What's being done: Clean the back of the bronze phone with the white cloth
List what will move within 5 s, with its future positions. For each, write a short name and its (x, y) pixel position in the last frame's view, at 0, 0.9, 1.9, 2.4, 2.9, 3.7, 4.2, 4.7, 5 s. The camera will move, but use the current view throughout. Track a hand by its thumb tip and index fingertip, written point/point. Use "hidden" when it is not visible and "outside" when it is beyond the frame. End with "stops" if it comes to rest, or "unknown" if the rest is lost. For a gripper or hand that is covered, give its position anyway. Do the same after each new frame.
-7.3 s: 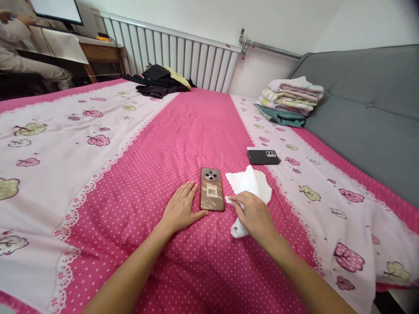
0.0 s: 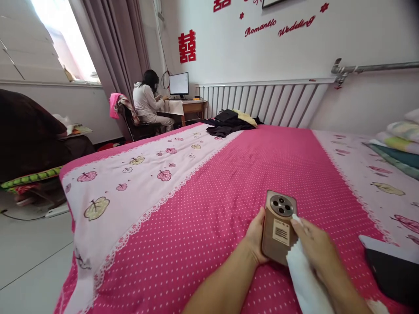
bronze phone: (280, 229) (279, 228) (274, 228) (272, 224) (284, 233) (280, 224) (300, 230) (308, 232) (298, 233)
white cloth: (310, 286) (305, 276) (298, 269) (289, 266) (303, 274) (314, 280) (348, 283) (355, 285) (347, 278)
left hand: (265, 204)/(296, 213) (258, 206)/(294, 215) (250, 207)/(282, 213) (248, 207)/(279, 217) (275, 207)/(302, 214) (271, 204)/(302, 217) (323, 244)/(310, 214) (331, 254)/(322, 221) (312, 234)/(319, 222)
right hand: (295, 215)/(294, 216) (295, 219)/(292, 209) (280, 236)/(276, 229) (270, 241)/(267, 236) (288, 216)/(281, 213) (287, 215)/(277, 211) (331, 206)/(321, 199) (350, 204)/(336, 201) (342, 204)/(331, 195)

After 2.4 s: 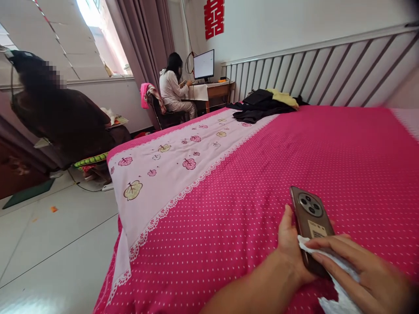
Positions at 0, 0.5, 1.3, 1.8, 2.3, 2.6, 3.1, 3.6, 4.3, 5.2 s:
bronze phone: (314, 231) (339, 246) (338, 235) (379, 250) (402, 259) (384, 258) (308, 211) (296, 203) (299, 206) (309, 213)
white cloth: (342, 292) outside outside outside outside outside outside outside outside outside
left hand: (282, 207)/(331, 227) (327, 215)/(375, 231) (321, 210)/(375, 235) outside/(388, 232) outside/(416, 248) (408, 272)/(412, 250) (285, 190)/(335, 201) (269, 183)/(307, 183) (270, 187)/(307, 192) (287, 190)/(334, 195)
right hand: (314, 255)/(308, 245) (350, 230)/(335, 223) (350, 229)/(332, 221) outside outside outside (350, 236)/(327, 223) (379, 270)/(348, 257) (348, 248)/(327, 229) (364, 246)/(340, 230)

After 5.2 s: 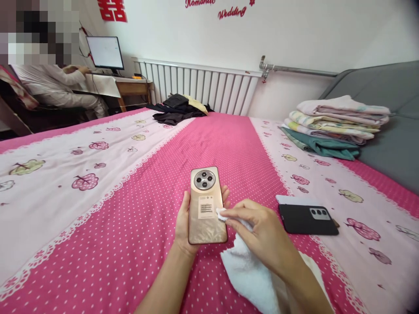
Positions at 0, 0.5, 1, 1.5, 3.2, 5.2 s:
bronze phone: (207, 205) (225, 222) (230, 228) (227, 228) (222, 220) hidden
white cloth: (255, 274) (264, 260) (263, 260) (259, 261) (248, 272) (262, 261)
left hand: (190, 191)/(219, 185) (211, 198)/(242, 205) (228, 208)/(243, 222) (229, 205)/(242, 220) (211, 199)/(231, 220) unknown
right hand: (229, 217)/(219, 212) (253, 194)/(247, 187) (255, 193)/(248, 186) (244, 197)/(235, 188) (227, 207)/(218, 203) (259, 193)/(253, 187)

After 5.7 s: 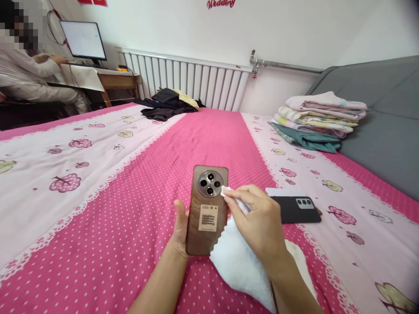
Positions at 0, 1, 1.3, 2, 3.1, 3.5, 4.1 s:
bronze phone: (208, 210) (218, 219) (213, 212) (217, 216) (220, 218) (213, 215) (221, 219)
left hand: (179, 200)/(223, 206) (206, 212)/(233, 209) (190, 204)/(226, 208) (197, 210)/(231, 211) (202, 213)/(231, 210) (193, 203)/(225, 207) (200, 210)/(235, 212)
right hand: (231, 197)/(224, 192) (234, 194)/(226, 182) (229, 197)/(220, 188) (238, 192)/(231, 182) (241, 190)/(234, 184) (222, 203)/(213, 199) (244, 190)/(239, 188)

